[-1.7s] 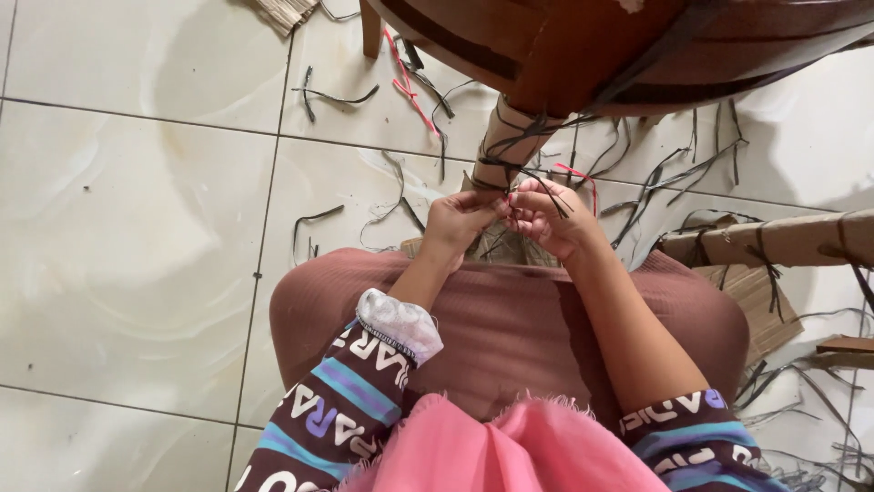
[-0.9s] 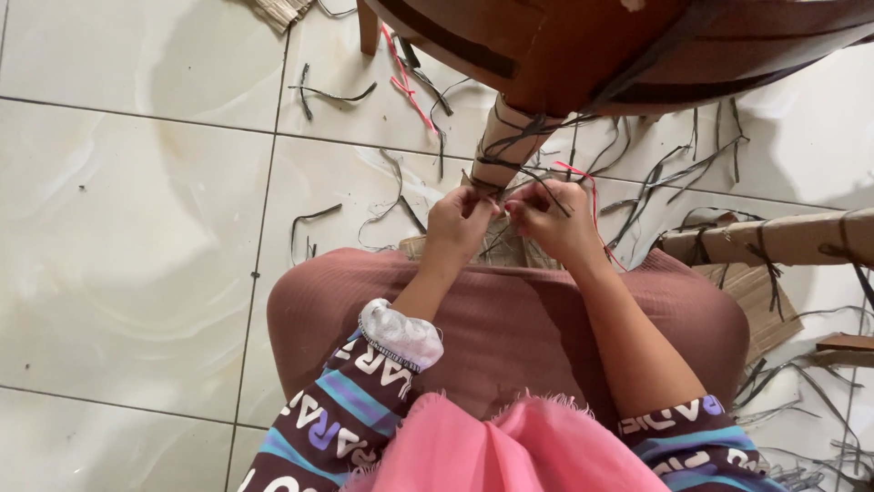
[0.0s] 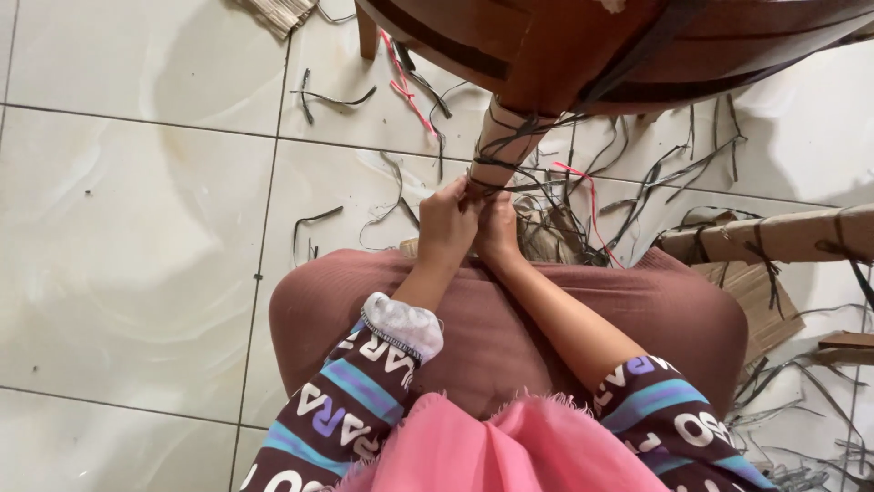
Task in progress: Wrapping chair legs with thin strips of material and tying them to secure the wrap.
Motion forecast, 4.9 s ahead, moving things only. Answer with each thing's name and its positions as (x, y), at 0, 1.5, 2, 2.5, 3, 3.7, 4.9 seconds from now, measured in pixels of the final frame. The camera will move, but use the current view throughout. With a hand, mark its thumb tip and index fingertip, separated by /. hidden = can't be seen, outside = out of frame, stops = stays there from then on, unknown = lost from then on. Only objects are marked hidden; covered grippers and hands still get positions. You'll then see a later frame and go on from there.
black raffia strip: (483, 189) (526, 171) stops
thin black raffia strip: (434, 111) (434, 111) (477, 165) (486, 206) (611, 129) (541, 175) (529, 209)
left hand: (479, 198)/(475, 179) (485, 217)/(466, 172) (450, 212)/(452, 210) (428, 184)/(434, 174) (476, 140)/(447, 83) (496, 160)/(500, 152) (516, 205)/(518, 201)
right hand: (469, 208)/(489, 190) (507, 205)/(554, 183) (501, 238)/(495, 195) (552, 221)/(552, 226) (618, 137)/(613, 128) (557, 167)/(554, 165) (527, 227)/(524, 228)

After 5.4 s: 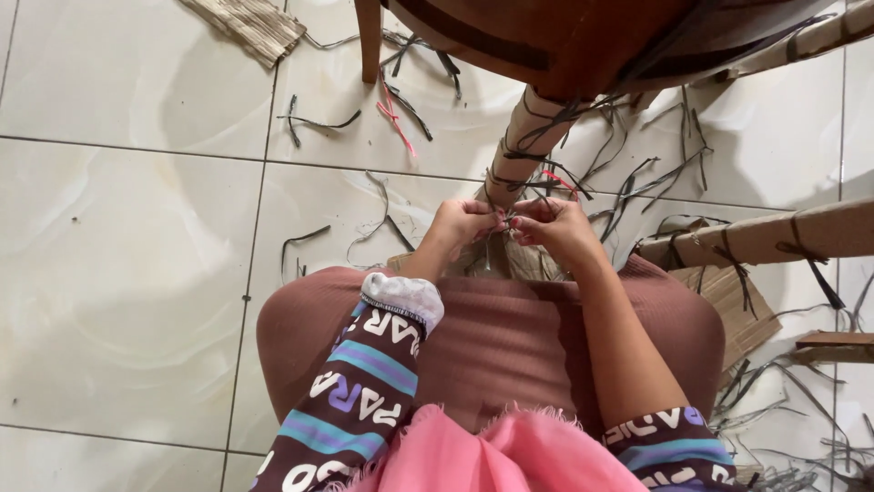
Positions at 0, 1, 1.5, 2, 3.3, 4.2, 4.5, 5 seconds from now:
thin black raffia strip: (504, 220) (496, 225) (493, 226) (490, 222) (503, 197) (526, 212) stops
left hand: (505, 216)/(501, 214) (494, 230)/(495, 231) (490, 231)/(492, 234) (490, 230)/(494, 236) (473, 186)/(479, 192) (524, 202)/(520, 203) (523, 207)/(524, 208) (519, 205)/(517, 202)
right hand: (513, 221)/(514, 206) (496, 218)/(500, 221) (500, 228)/(505, 223) (490, 223)/(498, 225) (522, 186)/(537, 192) (543, 210)/(553, 207) (540, 218)/(549, 232) (541, 226)/(536, 220)

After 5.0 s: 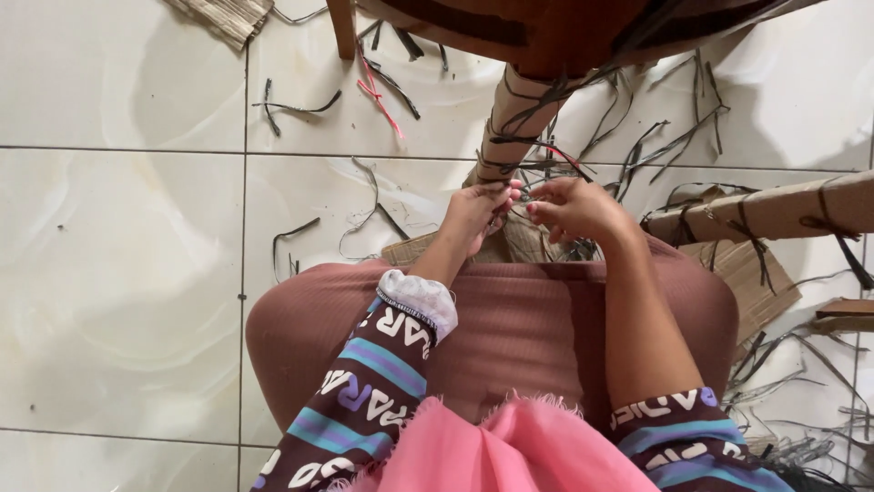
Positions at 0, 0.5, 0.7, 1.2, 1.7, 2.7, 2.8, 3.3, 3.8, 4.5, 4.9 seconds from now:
thin black raffia strip: (520, 195) (508, 192) (509, 190) (500, 197) (501, 194) (501, 191) (500, 189) (496, 191) (487, 178) stops
short black raffia scrap: (391, 221) (391, 221) (391, 221) (391, 221) (391, 221) (391, 221) (391, 221) (391, 221) (391, 221) (391, 221) (412, 202)
left hand: (512, 188)/(510, 184) (506, 193)/(504, 187) (504, 201)/(499, 189) (506, 200)/(499, 191) (502, 198)/(500, 193) (498, 202)/(503, 195) (496, 203)/(502, 194) (487, 203)/(493, 194) (494, 281)/(487, 262) (495, 362)/(485, 316) (461, 333)/(454, 321)
right hand: (535, 211)/(531, 203) (513, 193)/(515, 181) (515, 195)/(515, 186) (500, 191)/(507, 188) (500, 198)/(505, 195) (515, 192)/(514, 192) (512, 193)/(512, 191) (515, 171)/(518, 171) (517, 233)/(525, 237) (448, 245)/(451, 240) (418, 196)/(423, 190)

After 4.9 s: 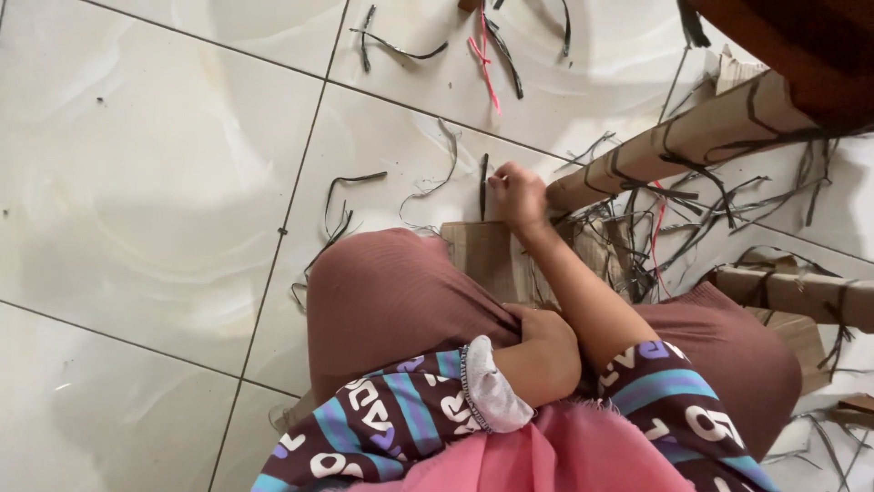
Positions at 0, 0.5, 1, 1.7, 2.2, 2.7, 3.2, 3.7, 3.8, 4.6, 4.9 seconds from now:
short black raffia scrap: (483, 184) (482, 168) (562, 252) hidden hidden hidden hidden hidden hidden hidden hidden
long black raffia strip: hidden hidden hidden hidden hidden hidden hidden (700, 478) (717, 487) outside (813, 344)
left hand: (532, 342)/(520, 325) (543, 322)/(536, 320) (564, 317)/(558, 320) (572, 332)/(582, 316) (579, 322)/(583, 312) (582, 328)/(574, 324) (567, 315)/(551, 307) (570, 316)/(559, 309) (574, 320)/(564, 314) (674, 330)/(692, 308) (705, 392)/(722, 334)
right hand: (490, 180)/(497, 176) (489, 177)/(488, 176) (587, 255)/(591, 224) (730, 431)/(729, 422) (760, 454)/(760, 445) outside outside/(689, 491) (698, 466)/(698, 466) (715, 474)/(705, 474) outside outside

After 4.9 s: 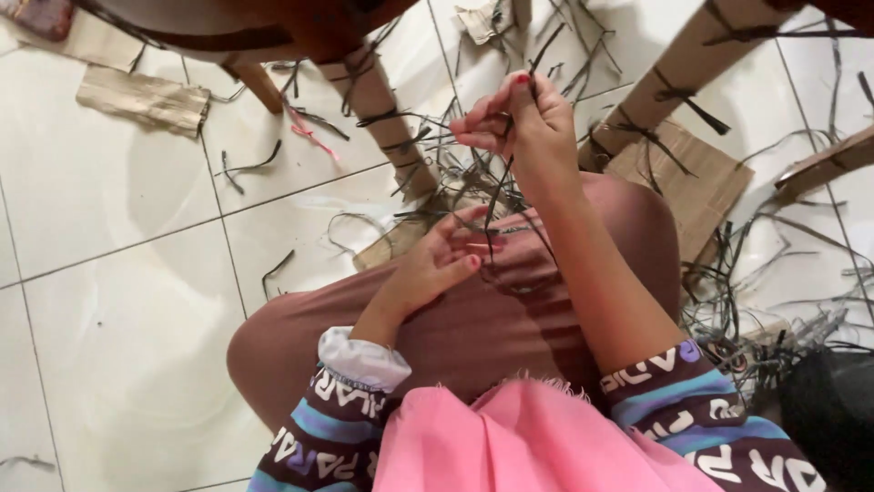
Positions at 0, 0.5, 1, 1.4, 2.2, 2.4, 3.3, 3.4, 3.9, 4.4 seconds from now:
long black raffia strip: (504, 178) (442, 141) (415, 199) (453, 133) (423, 187) (426, 194) (430, 204) (429, 204) (425, 202) (434, 207)
left hand: (480, 259)/(487, 210) (363, 200)/(370, 197) (406, 202)/(412, 202) (375, 186)/(360, 164) (388, 185)/(397, 195) (408, 198)/(415, 203) (437, 197)/(433, 194) (442, 196)/(437, 194) (432, 204)/(435, 203) (438, 214)/(443, 224)
right hand: (518, 77)/(498, 104) (513, 101)/(536, 95) (422, 199)/(419, 193) (510, 97)/(509, 90) (437, 166)/(441, 170) (437, 179)/(440, 184) (424, 219)/(429, 218) (422, 217)/(429, 218) (420, 198)/(427, 194) (428, 208)/(426, 209)

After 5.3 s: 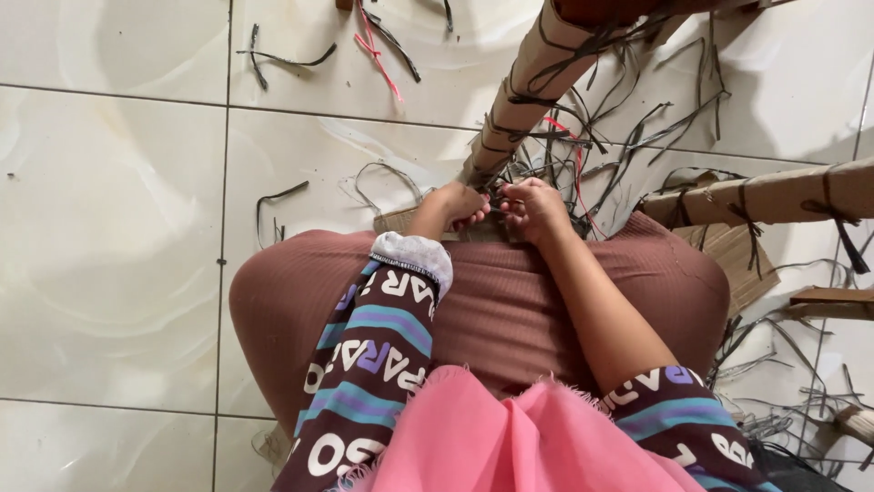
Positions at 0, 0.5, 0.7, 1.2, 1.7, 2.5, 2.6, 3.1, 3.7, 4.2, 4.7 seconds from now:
long black raffia strip: (493, 200) (486, 202) (492, 189) (509, 169) (513, 177) (497, 192) (495, 183) (495, 181) (494, 177) (489, 176) (503, 171)
left hand: (479, 202)/(488, 215) (471, 192)/(477, 208) (474, 177)/(479, 194) (462, 149)/(470, 164) (484, 167)/(485, 173) (507, 172)/(499, 168) (503, 174)/(498, 168) (492, 170)/(493, 169) (493, 163)/(493, 180) (504, 177)/(493, 183) (484, 171)/(478, 172)
right hand: (502, 185)/(513, 189) (492, 199)/(501, 194) (500, 191)/(507, 196) (528, 156)/(538, 164) (538, 165)/(546, 172) (496, 210)/(501, 211) (499, 183)/(508, 183) (496, 184)/(502, 176) (500, 175)/(504, 170) (501, 177)/(513, 167) (525, 169)/(529, 166)

